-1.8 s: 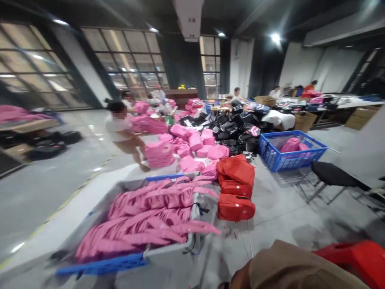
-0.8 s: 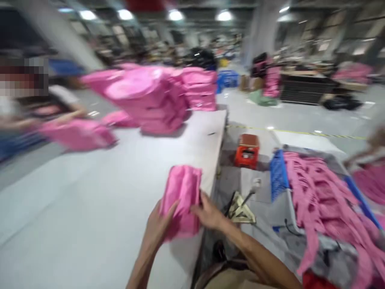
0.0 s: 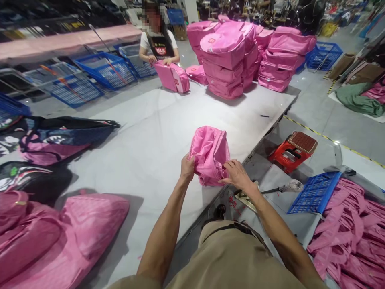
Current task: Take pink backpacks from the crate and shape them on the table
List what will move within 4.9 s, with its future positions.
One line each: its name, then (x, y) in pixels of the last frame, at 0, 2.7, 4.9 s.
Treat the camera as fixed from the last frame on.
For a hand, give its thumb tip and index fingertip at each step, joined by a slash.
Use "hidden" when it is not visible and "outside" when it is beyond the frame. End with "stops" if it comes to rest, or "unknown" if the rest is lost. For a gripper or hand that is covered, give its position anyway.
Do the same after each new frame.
pink checkered backpack: (210, 155) (248, 192) (298, 181)
left hand: (199, 156)/(199, 156) (239, 169)/(241, 157) (298, 166)/(280, 169)
right hand: (220, 178)/(221, 168) (254, 181)/(257, 169) (306, 166)/(307, 180)

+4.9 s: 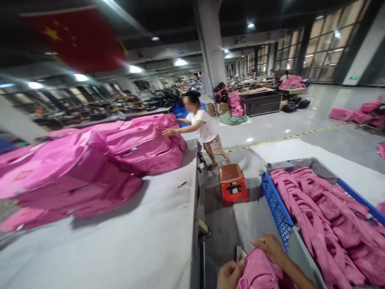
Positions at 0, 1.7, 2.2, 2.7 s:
pink checkered backpack: (260, 273) hidden outside outside
left hand: (243, 257)/(235, 277) outside outside outside/(241, 261)

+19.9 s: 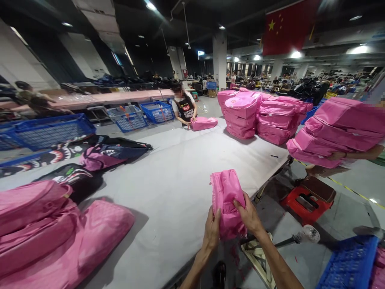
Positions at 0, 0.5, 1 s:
left hand: (218, 208)/(220, 205) (222, 200)/(218, 204) (225, 205)/(222, 213)
right hand: (235, 199)/(235, 192) (233, 193)/(243, 179) (237, 189)/(245, 178)

